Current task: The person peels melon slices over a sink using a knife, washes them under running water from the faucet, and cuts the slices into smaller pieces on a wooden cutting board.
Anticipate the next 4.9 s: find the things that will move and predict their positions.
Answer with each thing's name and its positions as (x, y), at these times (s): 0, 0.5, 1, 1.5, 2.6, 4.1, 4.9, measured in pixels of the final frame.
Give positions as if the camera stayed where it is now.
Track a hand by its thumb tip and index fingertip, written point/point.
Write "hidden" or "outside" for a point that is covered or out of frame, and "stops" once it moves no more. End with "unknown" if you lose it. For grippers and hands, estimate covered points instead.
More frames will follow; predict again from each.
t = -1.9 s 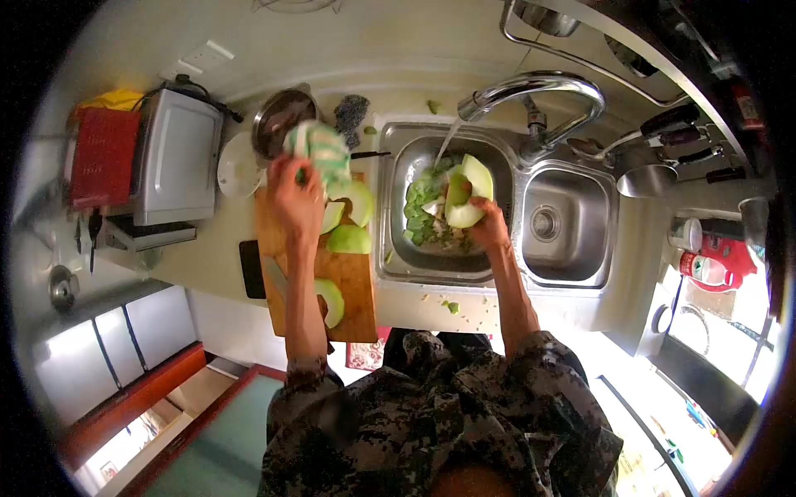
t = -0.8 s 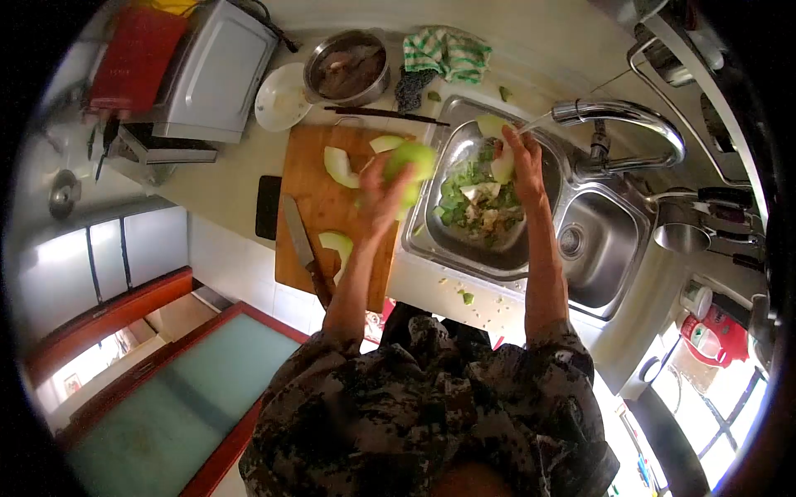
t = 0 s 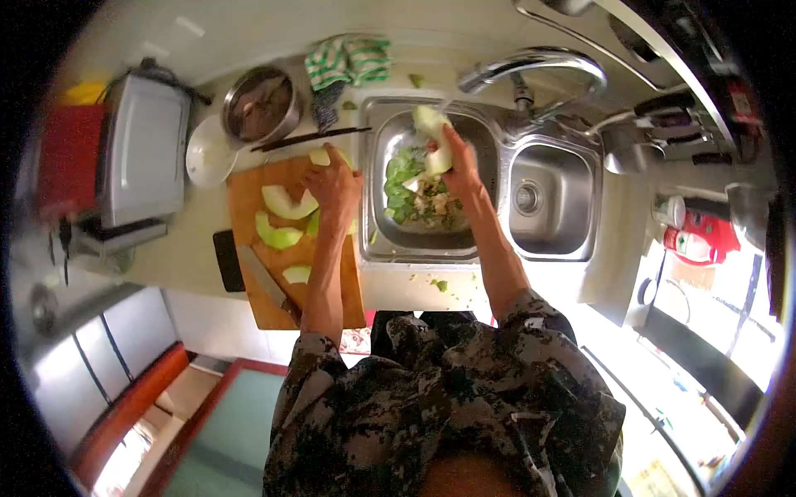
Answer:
large curved melon slice: (437, 139) (495, 170) (494, 121) (473, 125) (484, 118) (466, 131) (438, 124)
curved pale melon slice: (331, 158) (426, 139) (426, 116) (439, 120) (429, 148) (441, 167) (445, 156)
left hand: (350, 172)/(324, 153) (441, 161)/(418, 127) (447, 136)/(432, 113) (445, 124)/(439, 128) (441, 135)/(429, 148) (439, 137)/(434, 143) (443, 142)/(423, 107)
right hand: (444, 129)/(433, 130) (467, 174)/(458, 171) (448, 129)/(440, 131) (470, 113)/(451, 117) (446, 118)/(433, 118) (432, 132)/(429, 135) (437, 121)/(434, 122)

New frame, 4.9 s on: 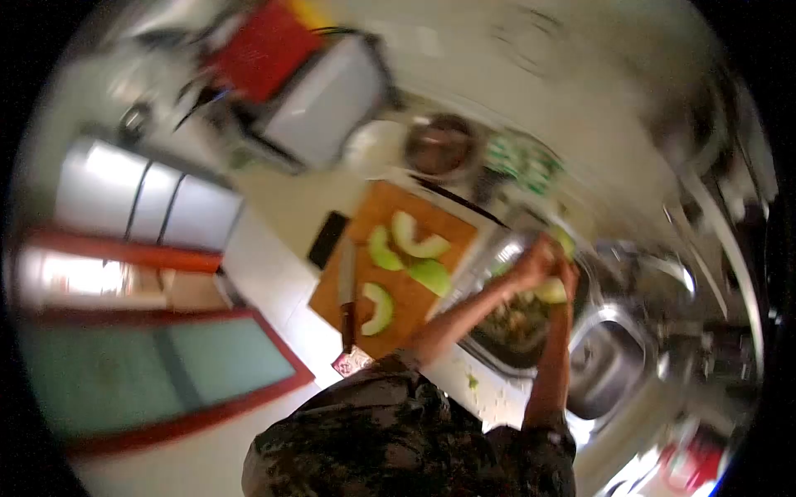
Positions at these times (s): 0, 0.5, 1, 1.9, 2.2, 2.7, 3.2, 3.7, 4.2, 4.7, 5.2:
large curved melon slice: (560, 258) (541, 246) (526, 268) (483, 251) (469, 246) (462, 255) (442, 277) stops
curved pale melon slice: (547, 286) (484, 266) (422, 236) (435, 214) stops
thick green melon wedge: (429, 276) (429, 276) (429, 276) (429, 276) (429, 276) (423, 273) (414, 274) (410, 274) stops
curved chrome faucet spout: (653, 261) (653, 261) (653, 261) (653, 261) (653, 261) (653, 261) (653, 261) (653, 261) (634, 307) (645, 302) (645, 302)
left hand: (552, 274)/(555, 237) (477, 244)/(461, 220) (395, 215)/(380, 199) (391, 215)/(380, 207) (386, 298)/(371, 283) (436, 296)/(432, 266) (469, 286)/(465, 295) (577, 247)/(578, 245) (547, 287)/(546, 287) (551, 315)/(550, 309) (593, 473)/(623, 438)
right hand: (557, 254)/(554, 253) (536, 254)/(542, 249) (518, 248)/(526, 249) (486, 249)/(492, 243) (473, 243)/(479, 236) (468, 254)/(475, 248) (525, 271)/(516, 271) (623, 268)/(636, 246) (666, 300)/(636, 301) (569, 342)/(561, 335) (569, 395)/(567, 391)

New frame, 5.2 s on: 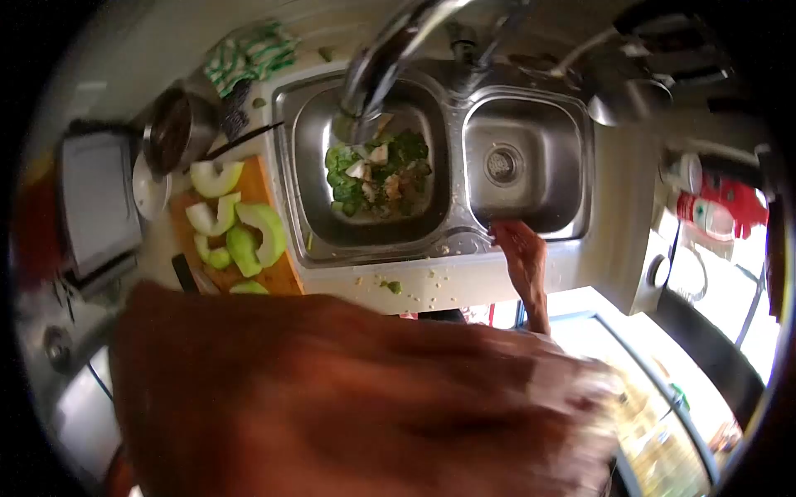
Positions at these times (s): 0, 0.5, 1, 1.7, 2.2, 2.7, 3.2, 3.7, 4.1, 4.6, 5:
kitchen knife with wooden handle: (206, 283) (206, 283) (206, 283) (206, 283) (206, 283) (206, 283) (206, 283) (225, 327) (187, 356) (164, 312) (161, 327)
chrome faucet lever: (463, 43) (463, 43) (463, 43) (463, 43) (463, 43) (463, 43) (463, 43) (415, 40) (472, 33) (396, 56) (396, 56)
left hand: outside/(545, 422) (473, 434)/(516, 327) (492, 426)/(526, 334) (358, 139)/(369, 147) (355, 310)/(376, 221) outside/(506, 423) (257, 329)/(245, 322) (263, 341)/(248, 331) (228, 367)/(228, 374) (191, 325)/(191, 329) (189, 342)/(191, 347)
right hand: (499, 229)/(494, 225) (512, 248)/(508, 243) (513, 246)/(507, 243) (491, 262)/(489, 254) (494, 259)/(491, 252) (476, 251)/(469, 247) (379, 134)/(368, 124) (426, 82)/(439, 61) (456, 27)/(462, 9) (315, 260)/(309, 231) (198, 314)/(159, 282)

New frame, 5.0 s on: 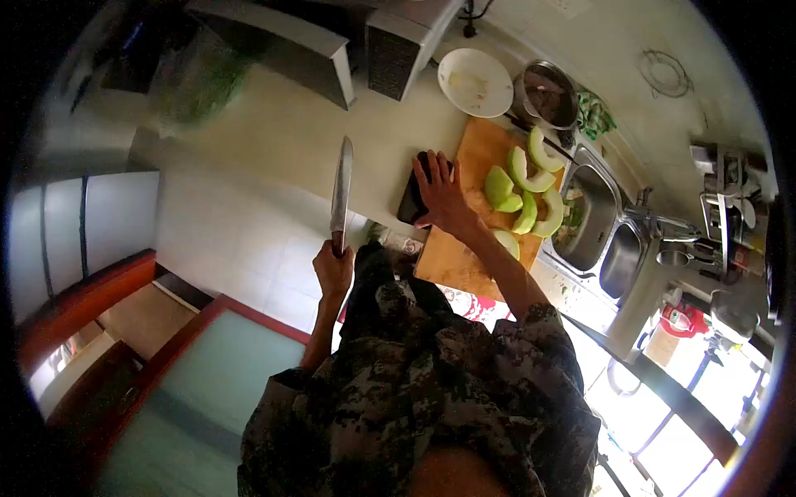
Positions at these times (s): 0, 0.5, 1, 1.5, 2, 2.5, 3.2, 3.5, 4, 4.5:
crescent melon slice: (506, 242) (506, 242) (506, 242) (506, 242) (506, 242) (506, 242) (506, 242) (506, 242) (492, 266) (493, 266)
kitchen knife with wooden handle: (341, 203) (314, 221) (296, 222) (286, 228) (284, 226) (311, 237) (336, 240) (421, 245) (502, 262) (493, 263)
black smartphone: (419, 190) (396, 167) (347, 156) (325, 139) (319, 139) (320, 151) stops
left hand: (348, 245)/(340, 252) (332, 260)/(323, 270) (319, 264)/(313, 273) (314, 266)/(307, 272) (312, 265)/(306, 278) (313, 280)/(306, 284) (322, 283)/(318, 273) (383, 271)/(386, 250) (473, 280)/(469, 264) (466, 272)/(461, 263)
right hand: (417, 223)/(420, 159) (389, 210)/(390, 146) (327, 183)/(355, 138) (317, 164)/(336, 120) (317, 161)/(335, 122) (386, 236)/(402, 204) (429, 264)/(439, 241) (510, 270)/(530, 262) (490, 270)/(479, 292) (491, 268)/(496, 280)

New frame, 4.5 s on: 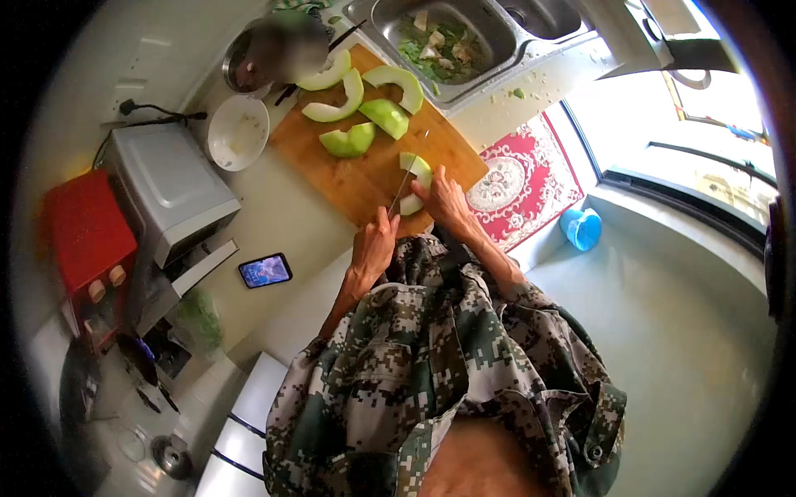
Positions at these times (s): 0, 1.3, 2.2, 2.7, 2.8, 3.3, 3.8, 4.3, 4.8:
kitchen knife with wooden handle: (402, 189) (414, 167) (411, 175) (418, 176) (415, 174) (423, 176) (422, 175) (415, 174) (424, 182)
left hand: (397, 220)/(385, 221) (400, 197)/(386, 200) (395, 204)/(382, 206) (400, 210)/(387, 211) (397, 211)/(384, 211) (402, 215)/(388, 209) (405, 216)/(390, 214) (405, 211)/(392, 213) (410, 217)/(396, 218)
right hand: (416, 185)/(438, 181) (408, 206)/(443, 169) (417, 208)/(430, 178) (433, 207)/(437, 175) (433, 207)/(435, 175) (437, 201)/(435, 179) (427, 190)/(437, 176) (429, 186)/(438, 177) (432, 186)/(441, 181)

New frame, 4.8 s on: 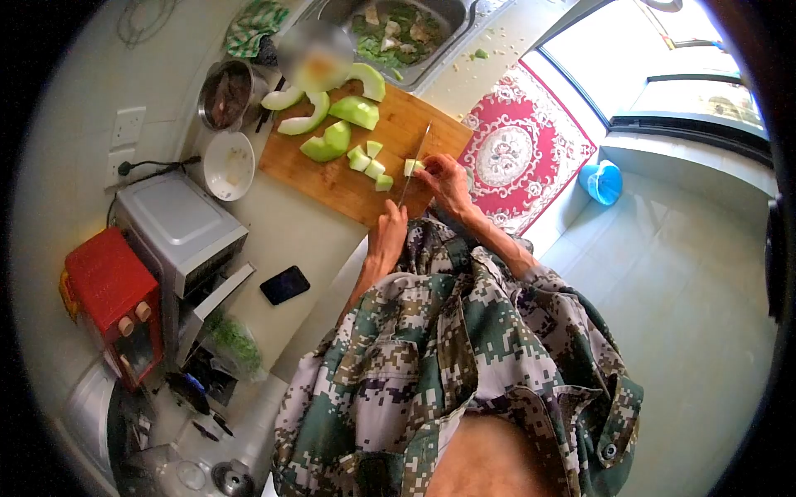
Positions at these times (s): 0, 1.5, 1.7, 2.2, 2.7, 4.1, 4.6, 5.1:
thick green melon wedge: (354, 112) (354, 112) (351, 105) (400, 126) (415, 150) stops
crescent melon slice: (413, 168) (342, 175) stops
kitchen knife with wooden handle: (412, 169) (363, 209) (372, 202) (359, 217) (401, 171) (406, 174) (403, 161) (415, 174)
left hand: (405, 208)/(392, 211) (357, 241)/(343, 231) (362, 252)/(346, 240) (364, 256)/(355, 255) (398, 208)/(385, 215) (397, 217)/(386, 225) (397, 197)/(388, 206) (406, 216)/(393, 220)
right hand: (419, 171)/(428, 164) (338, 153)/(323, 141) (362, 115)/(350, 98) (402, 140)/(391, 113) (428, 169)/(436, 144) (424, 175)/(429, 151) (424, 176)/(428, 152) (424, 169)/(434, 153)

